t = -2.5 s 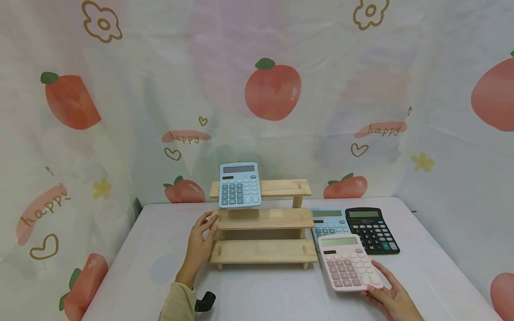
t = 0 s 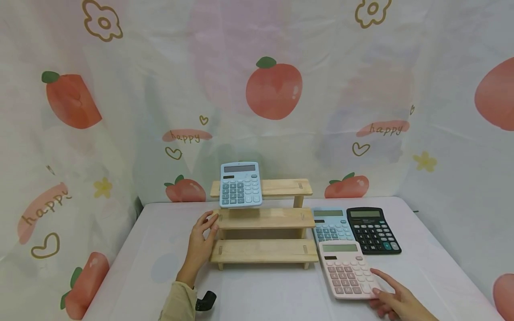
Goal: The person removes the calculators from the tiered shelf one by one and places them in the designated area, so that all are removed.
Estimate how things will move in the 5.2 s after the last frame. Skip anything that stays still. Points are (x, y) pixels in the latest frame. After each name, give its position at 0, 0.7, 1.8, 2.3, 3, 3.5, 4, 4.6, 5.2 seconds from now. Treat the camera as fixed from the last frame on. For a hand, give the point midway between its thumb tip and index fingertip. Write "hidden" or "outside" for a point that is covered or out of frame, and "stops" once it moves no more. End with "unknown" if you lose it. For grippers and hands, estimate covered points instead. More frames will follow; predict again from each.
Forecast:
right hand: (379, 278) (381, 279) (382, 280) (381, 274) (362, 250) (343, 239) (323, 230) (303, 220) (291, 213)

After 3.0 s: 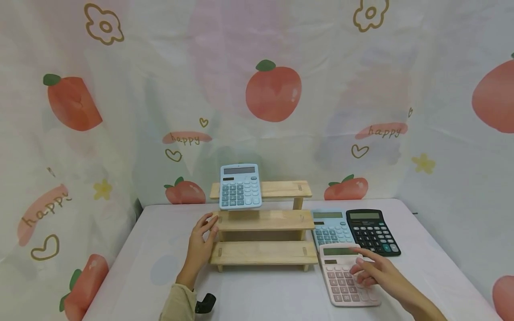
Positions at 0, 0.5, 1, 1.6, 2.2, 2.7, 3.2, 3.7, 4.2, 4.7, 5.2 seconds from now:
right hand: (362, 252) (343, 241) (323, 231) (302, 221) (291, 214) (285, 209) (280, 206) (274, 200) (270, 195) stops

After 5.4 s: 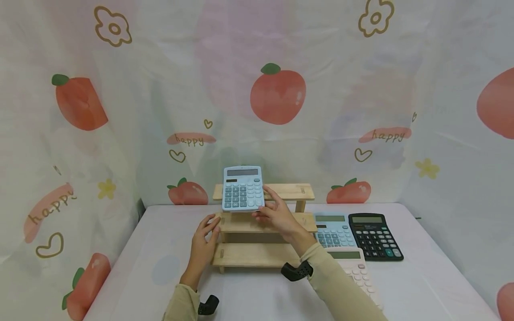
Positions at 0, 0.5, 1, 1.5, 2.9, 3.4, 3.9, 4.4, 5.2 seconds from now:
light blue calculator: (243, 188) (247, 190) (251, 195) (261, 198) (284, 218) (293, 224) (301, 231) (309, 234) (325, 239)
right hand: (271, 196) (275, 197) (281, 203) (291, 207) (316, 228) (325, 234) (333, 239) (342, 244) (359, 250)

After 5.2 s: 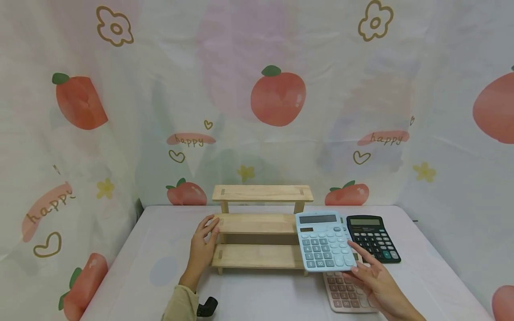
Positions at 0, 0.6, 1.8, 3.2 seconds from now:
light blue calculator: (324, 241) (338, 242) (363, 250) (388, 264)
right hand: (357, 251) (373, 256) (398, 264) (423, 280)

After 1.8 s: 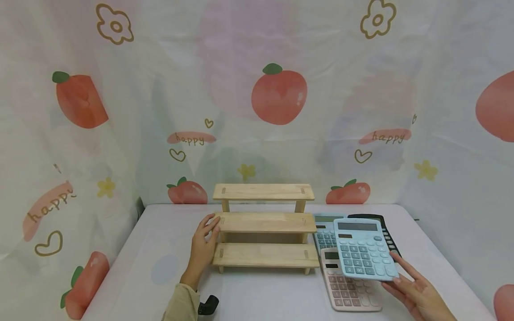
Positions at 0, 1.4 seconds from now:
light blue calculator: (364, 249) (389, 263)
right hand: (400, 263) (425, 279)

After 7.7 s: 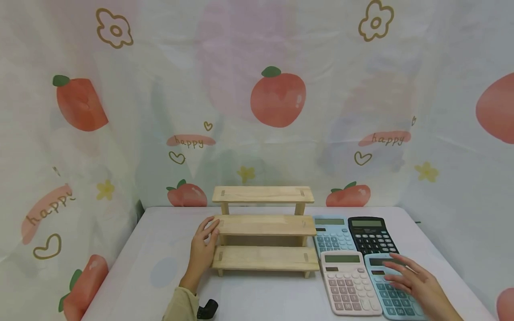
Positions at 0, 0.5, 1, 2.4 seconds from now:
right hand: (400, 254) (375, 243) (355, 235) unknown

